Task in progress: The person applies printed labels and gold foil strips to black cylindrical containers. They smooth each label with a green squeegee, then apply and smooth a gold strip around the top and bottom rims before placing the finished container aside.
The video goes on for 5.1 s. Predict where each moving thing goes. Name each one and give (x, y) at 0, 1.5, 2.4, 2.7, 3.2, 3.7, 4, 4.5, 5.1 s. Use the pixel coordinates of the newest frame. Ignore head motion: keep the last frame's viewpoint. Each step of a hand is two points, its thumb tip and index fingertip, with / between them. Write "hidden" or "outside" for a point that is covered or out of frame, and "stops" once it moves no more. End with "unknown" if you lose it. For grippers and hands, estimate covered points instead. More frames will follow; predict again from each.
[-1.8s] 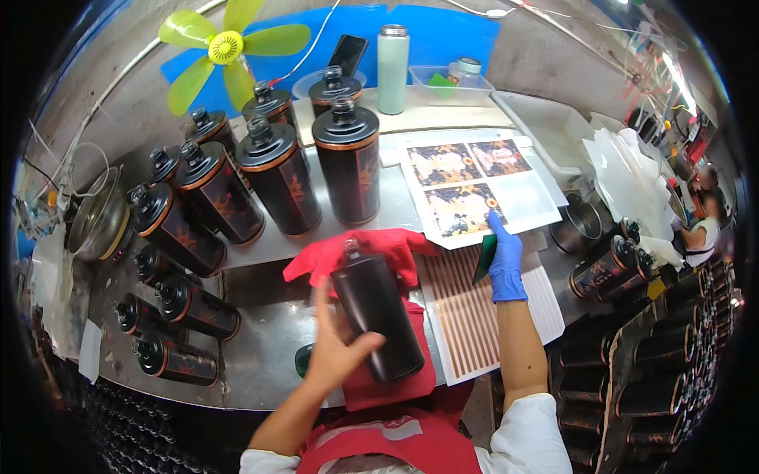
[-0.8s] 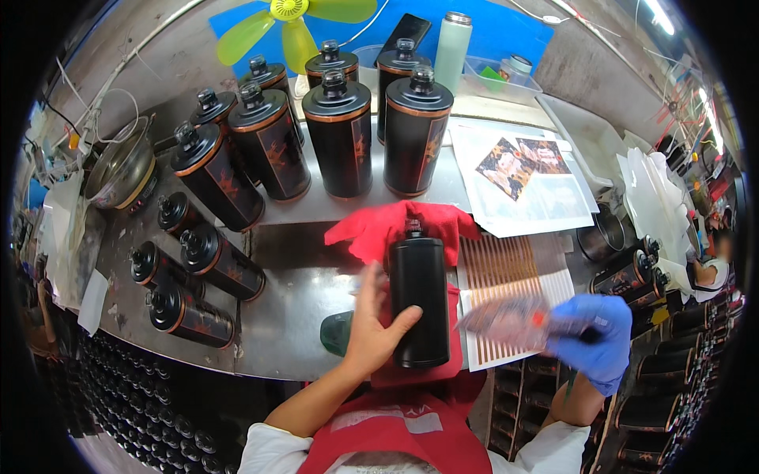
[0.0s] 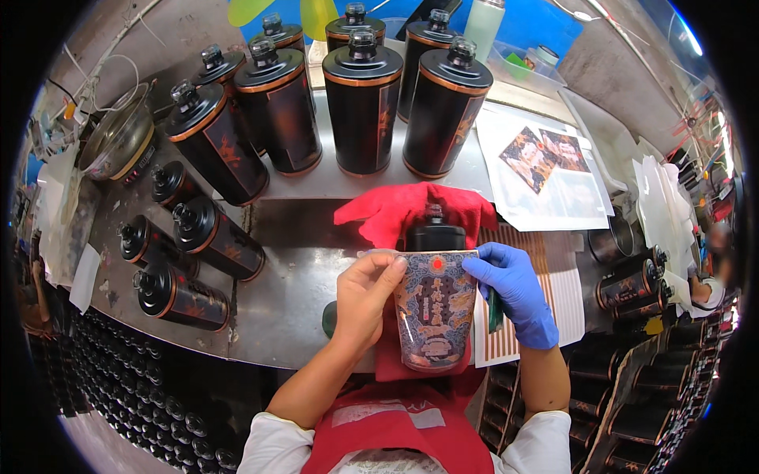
black cylindrical bottle: (434, 290) (434, 290) (434, 290) (434, 290) (434, 290) (434, 290) (434, 290) (459, 292) (481, 278)
green squeegee: (495, 310) (484, 379) (489, 385) (491, 387) (488, 387) (491, 379) (494, 374) (484, 360) (471, 327)
left hand: (401, 265)/(401, 262) (408, 343)/(402, 345) (405, 345)/(402, 347) (410, 350)/(406, 352) (411, 352)/(404, 355) (405, 349)/(403, 348) (400, 341)/(400, 330) (406, 322)/(398, 286) (415, 319)/(400, 272)
right hand: (465, 265)/(464, 261) (462, 347)/(468, 346) (466, 351)/(471, 349) (465, 351)/(474, 349) (462, 351)/(474, 352) (467, 345)/(471, 344) (471, 340)/(470, 335) (467, 323)/(453, 315) (451, 277)/(445, 267)

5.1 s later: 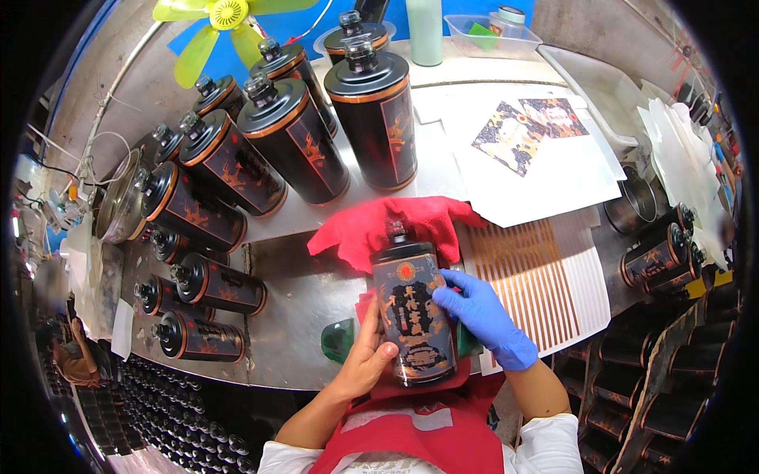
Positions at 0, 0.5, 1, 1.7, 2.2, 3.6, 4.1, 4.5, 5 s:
black cylindrical bottle: (414, 312) (415, 311) (420, 311) (412, 310) (413, 310) (399, 315) (397, 318) (403, 312) (409, 312)
green squeegee: (465, 338) (463, 301) (468, 304) (473, 332) (477, 356) (473, 326) (521, 300) (494, 322) (383, 266)
left hand: (393, 340)/(381, 291) (379, 288)/(372, 258) (372, 277)/(378, 255) (412, 362)/(388, 292) (411, 365)/(373, 280) (418, 328)/(394, 256) (415, 332)/(374, 260) (412, 327)/(378, 267) (358, 350)/(336, 326)
right hand: (433, 290)/(433, 277) (436, 248)/(430, 278) (444, 244)/(430, 270) (437, 342)/(451, 270) (443, 337)/(462, 253) (439, 292)/(443, 231) (517, 298)/(523, 261) (490, 323)/(501, 288) (413, 276)/(390, 271)

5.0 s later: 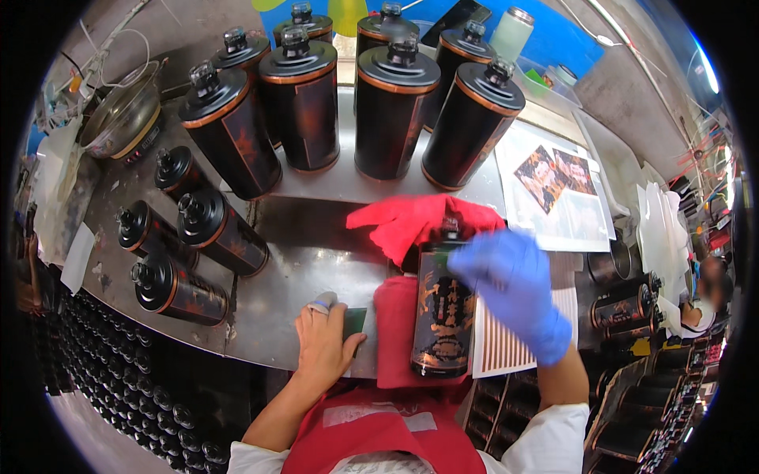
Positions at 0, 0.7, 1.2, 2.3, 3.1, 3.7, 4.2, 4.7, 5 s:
green squeegee: (448, 255) (484, 291) (466, 312) (474, 317) (492, 327) (468, 360) (430, 401) (438, 385) (458, 344)
green squeegee: (352, 325) (409, 280) (424, 313) (391, 329) (335, 325) stops
left hand: (362, 336)/(344, 307) (411, 259)/(401, 250) (430, 300)/(415, 283) (393, 314)/(380, 305) (419, 366)/(399, 301) (423, 358)/(412, 307) (428, 359)/(418, 312) (423, 357)/(413, 310) (419, 358)/(411, 311)
right hand: (470, 269)/(460, 260) (493, 277)/(495, 254) (472, 306)/(479, 277) (480, 308)/(482, 288) (485, 336)/(497, 325) (472, 373)/(477, 367) (453, 408)/(440, 404) (457, 395)/(452, 392) (452, 368)/(448, 349)

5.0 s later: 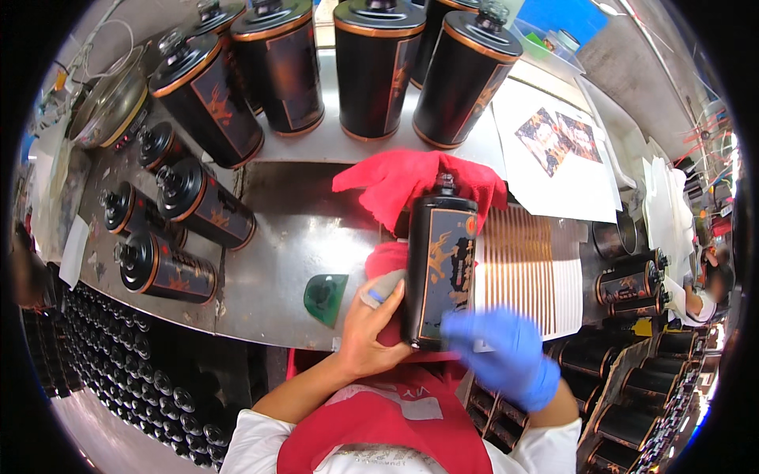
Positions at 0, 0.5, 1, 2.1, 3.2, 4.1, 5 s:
black cylindrical bottle: (441, 269) (437, 275) (429, 275) (398, 272) (390, 262) (441, 263) (441, 263)
printed decorative label: (452, 274) (440, 279) (429, 280) (394, 279) (393, 265) (448, 267) (448, 267)
green squeegee: (458, 319) (489, 237) (510, 164) (461, 344) hidden (617, 387) (580, 283)
gold foil strip: hidden hidden hidden hidden (513, 339) (566, 352) (496, 224)
left hand: (417, 333)/(407, 281) (406, 333)/(410, 280) (407, 331)/(408, 278) (396, 325)/(390, 283) (381, 336)/(363, 277) (542, 368)/(529, 366) (416, 207)/(413, 205)
right hand: (451, 346)/(447, 324) (447, 291)/(438, 268) (511, 161)/(518, 146) (469, 353)/(471, 348) (556, 334)/(546, 340) (605, 345)/(609, 342) (579, 233)/(578, 240)

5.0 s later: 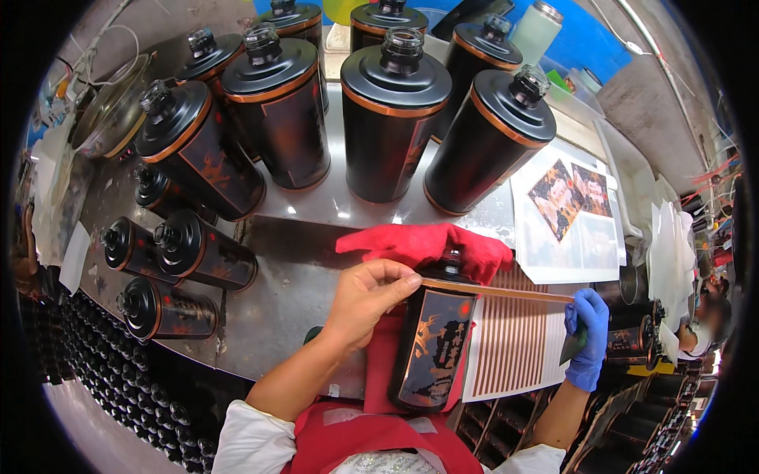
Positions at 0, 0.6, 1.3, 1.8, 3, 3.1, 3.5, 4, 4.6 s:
printed decorative label: (440, 347) (440, 347) (443, 346) (443, 347) (411, 324) (404, 323) (419, 334) (440, 350) hidden
green squeegee: (572, 346) (575, 344) (567, 340) (559, 335) (557, 330) (546, 328) (517, 334) (494, 342) (494, 337)
gold foil strip: (496, 293) (496, 294) (492, 293) (480, 290) (481, 285) (472, 285) (452, 288) (444, 287) (443, 289)
left hand: (417, 280)/(413, 276) (415, 280)/(412, 278) (417, 274)/(405, 275) (408, 303)/(394, 290) (435, 396)/(465, 373) (427, 397)/(454, 374) (428, 423)/(423, 372) (417, 415)/(384, 319) (456, 373)/(418, 305)
right hand: (577, 297)/(576, 304) (580, 296)/(578, 304) (571, 296)/(569, 301) (560, 292)/(558, 298) (551, 287)/(552, 290) (538, 288)/(538, 291) (502, 295)/(504, 296) (475, 300)/(477, 292) (473, 294)/(478, 287)

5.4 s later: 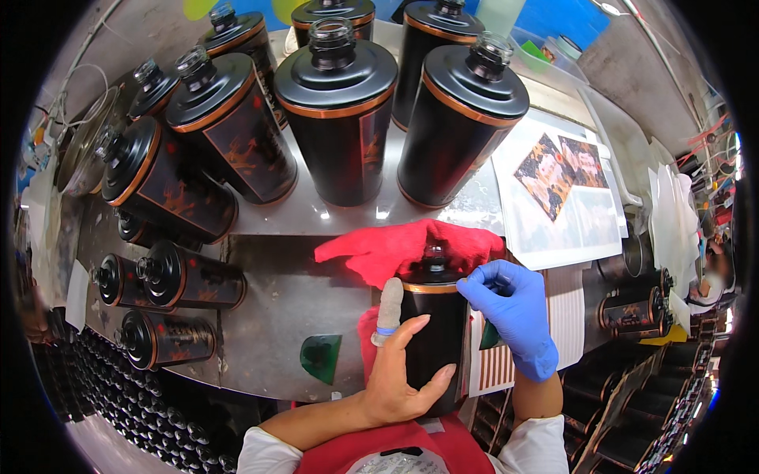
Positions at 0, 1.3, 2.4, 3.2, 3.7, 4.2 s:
black cylindrical bottle: (432, 334) (424, 338) (427, 331) (420, 330) (415, 333) (410, 332)
printed decorative label: hidden (444, 348) hidden (419, 334) (388, 320) hidden
green squeegee: (490, 334) (477, 350) (517, 352) (492, 304) (484, 306) (484, 305)
left hand: (448, 369)/(420, 319) (424, 278)/(384, 232) (488, 364)/(475, 290) (430, 419)/(441, 395) (426, 423)/(417, 373) (426, 420)/(414, 374)
right hand: (462, 284)/(465, 285) (456, 301)/(458, 302) (523, 333)/(519, 305) (496, 291)/(508, 265) (487, 290)/(497, 267) (487, 288)/(495, 265)

